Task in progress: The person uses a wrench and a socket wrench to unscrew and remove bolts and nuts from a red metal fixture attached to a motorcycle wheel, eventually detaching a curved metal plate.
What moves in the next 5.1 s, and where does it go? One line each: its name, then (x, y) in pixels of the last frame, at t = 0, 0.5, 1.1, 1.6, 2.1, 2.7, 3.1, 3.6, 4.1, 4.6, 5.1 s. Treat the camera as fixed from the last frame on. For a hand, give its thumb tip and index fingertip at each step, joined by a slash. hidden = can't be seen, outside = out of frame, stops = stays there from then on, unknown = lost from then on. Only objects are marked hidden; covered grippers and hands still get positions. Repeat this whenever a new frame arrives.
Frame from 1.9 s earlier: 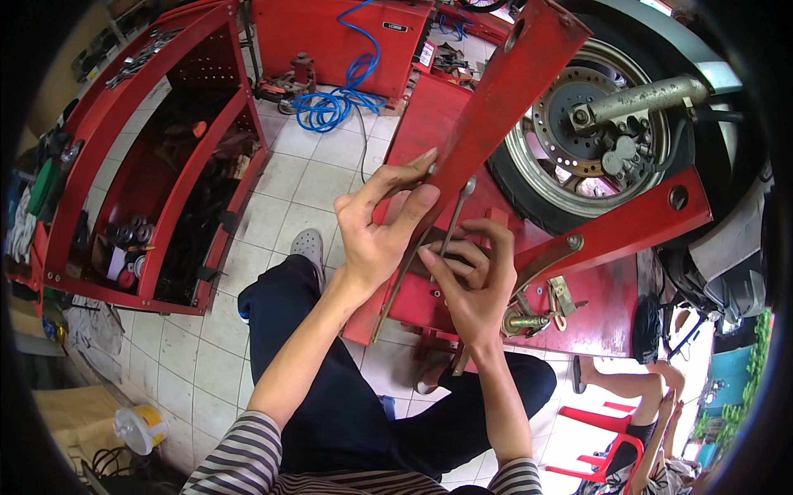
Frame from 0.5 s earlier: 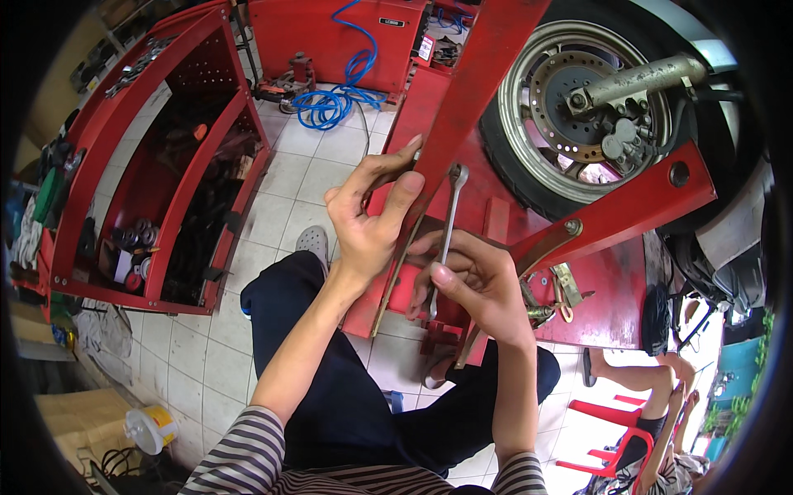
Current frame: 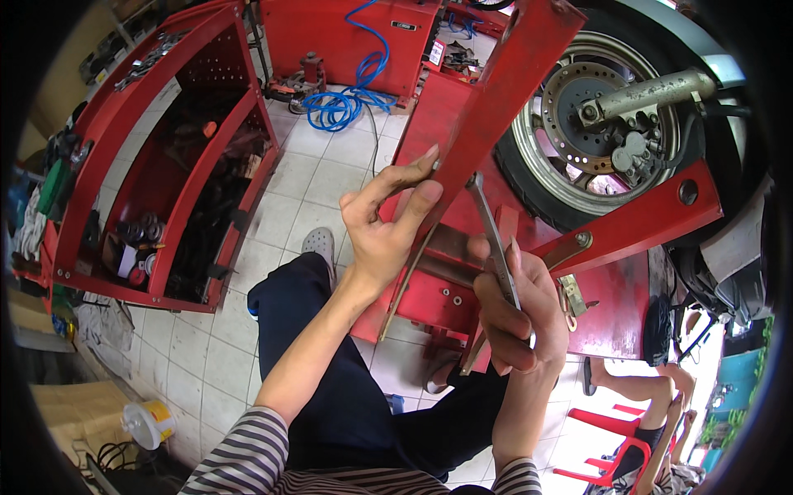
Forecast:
silver combination wrench: (498, 251) (513, 234) (474, 221) (504, 234) (507, 179) (535, 218) (527, 216) (537, 204) stops
right hand: (521, 244)/(470, 244) (528, 224)/(534, 245) (463, 234)/(454, 242) (492, 233)/(474, 237) (481, 164)/(466, 184) (489, 174)/(489, 163) (472, 176)/(485, 176) (478, 174)/(489, 173) (486, 164)/(487, 185) (487, 164)/(489, 169) (494, 167)/(481, 186)

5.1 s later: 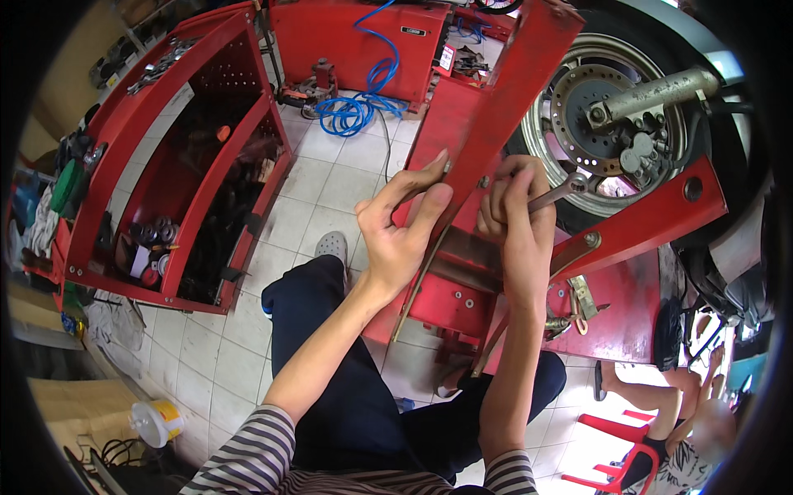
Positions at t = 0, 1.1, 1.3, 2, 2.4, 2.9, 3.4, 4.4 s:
silver combination wrench: (540, 202) (534, 197) (526, 218) (549, 218) (547, 219) (553, 224) (547, 223) (487, 208)
right hand: (504, 168)/(491, 187) (497, 172)/(485, 186) (484, 178)/(482, 190) (480, 188)/(492, 184) (482, 185)/(489, 183) (479, 197)/(492, 174) (471, 198)/(485, 187) (468, 227)/(478, 209)

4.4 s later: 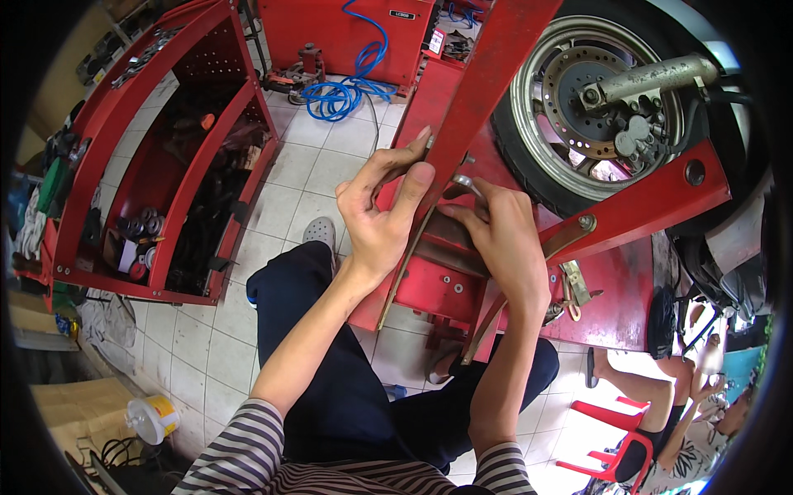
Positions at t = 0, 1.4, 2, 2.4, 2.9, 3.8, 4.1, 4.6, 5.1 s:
silver combination wrench: (475, 191) (467, 198) (511, 234) (595, 306) (564, 275) (539, 290) stops
right hand: (455, 210)/(465, 192) (448, 210)/(451, 196) (495, 233)/(492, 217) (572, 305)/(576, 302) (552, 275)/(560, 268) (552, 272)/(557, 261) (623, 292)/(645, 304) (477, 167)/(494, 150) (458, 159)/(470, 147)

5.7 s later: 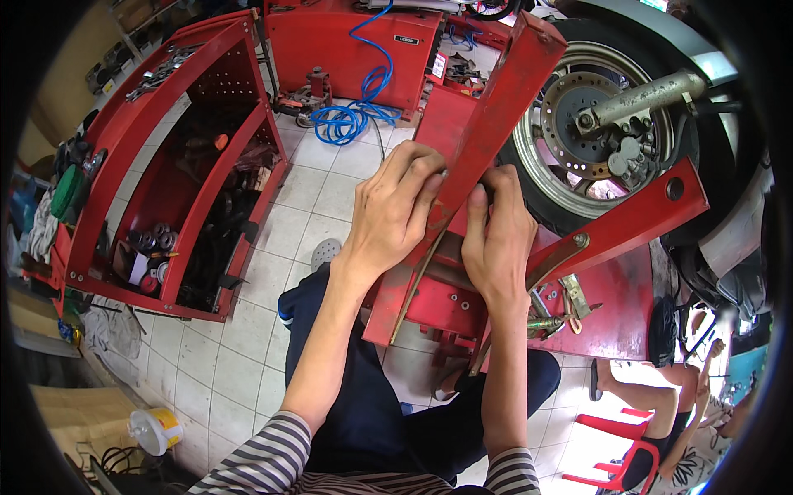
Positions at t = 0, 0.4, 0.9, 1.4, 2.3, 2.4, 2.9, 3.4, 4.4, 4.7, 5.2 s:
flat silver washer: hidden hidden hidden hidden hidden hidden (480, 189) (529, 224) (586, 309) hidden hidden
left hand: (436, 176)/(441, 163) (433, 178)/(439, 164) (417, 192)/(399, 179) (458, 241)/(437, 231) (433, 179)/(436, 168) (433, 179)/(436, 167) (430, 180)/(434, 168) (420, 185)/(407, 173) (588, 316)/(594, 304) (573, 308)/(576, 291) (614, 375)/(642, 330)
right hand: (470, 187)/(475, 180) (468, 190)/(477, 180) (464, 193)/(475, 187) (465, 188)/(475, 181) (475, 182)/(474, 182) (475, 183)/(477, 181) (493, 183)/(484, 186) (540, 221)/(509, 227) (595, 319)/(587, 310) (577, 315)/(581, 309) (622, 316)/(630, 322)

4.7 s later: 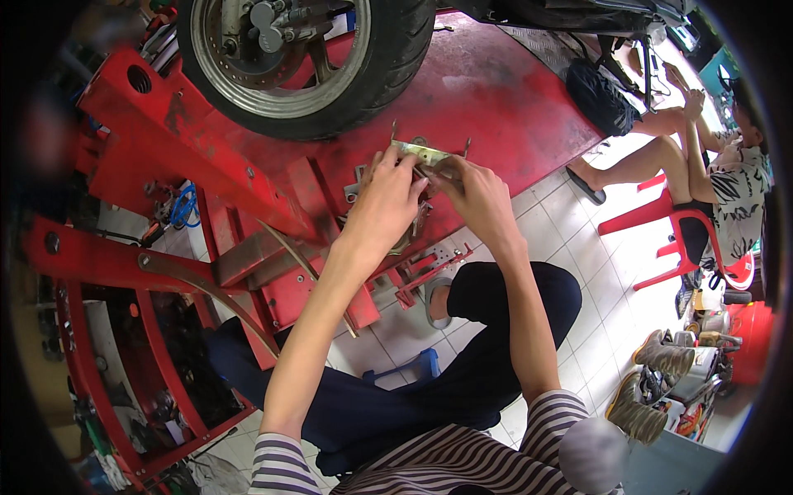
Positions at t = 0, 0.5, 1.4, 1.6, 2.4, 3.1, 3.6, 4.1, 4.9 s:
curved brass-coloured metal plate: (221, 295) (221, 295) (228, 299) (224, 300) (225, 295) (172, 290) (161, 310) (164, 272) (419, 121)
long silver bolt: (146, 261) hidden hidden hidden (144, 265) (135, 300) (179, 279) (220, 287) (390, 135)
left hand: (422, 180)/(414, 159) (288, 344)/(200, 293) (147, 254)/(152, 253) (147, 255)/(154, 254) (144, 259)/(149, 256) (134, 298)/(143, 283) (177, 277)/(182, 255) (213, 280)/(225, 255) (377, 127)/(381, 125)
right hand: (442, 178)/(447, 166) (467, 144)/(483, 140) (177, 251)/(186, 233) (176, 250)/(184, 234) (194, 240)/(193, 223) (176, 210)/(183, 202) (194, 199)/(191, 200) (334, 98)/(316, 89) (503, 92)/(482, 91)

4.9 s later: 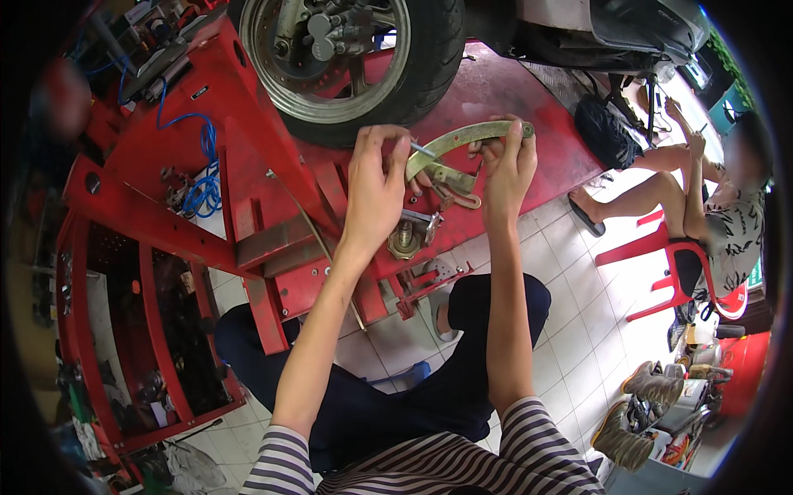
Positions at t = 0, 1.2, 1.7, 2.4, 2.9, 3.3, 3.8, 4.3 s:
silver combination wrench: (414, 217) (414, 217) (414, 217) (414, 217) (414, 217) (414, 217) (414, 217) (404, 199)
curved brass-coloured metal plate: (449, 141) hidden (328, 195) stops
left hand: (410, 142)/(412, 141) (422, 215)/(418, 187) (306, 241)/(279, 253) (309, 241)/(272, 247) (316, 238)/(280, 243) (319, 233)/(285, 235) stops
right hand: (519, 123)/(501, 121) (486, 188)/(488, 169) (425, 185)/(425, 174) (430, 205)/(423, 183) (432, 212)/(423, 177) (433, 214)/(426, 178) (431, 209)/(429, 191) (414, 204)/(422, 189)

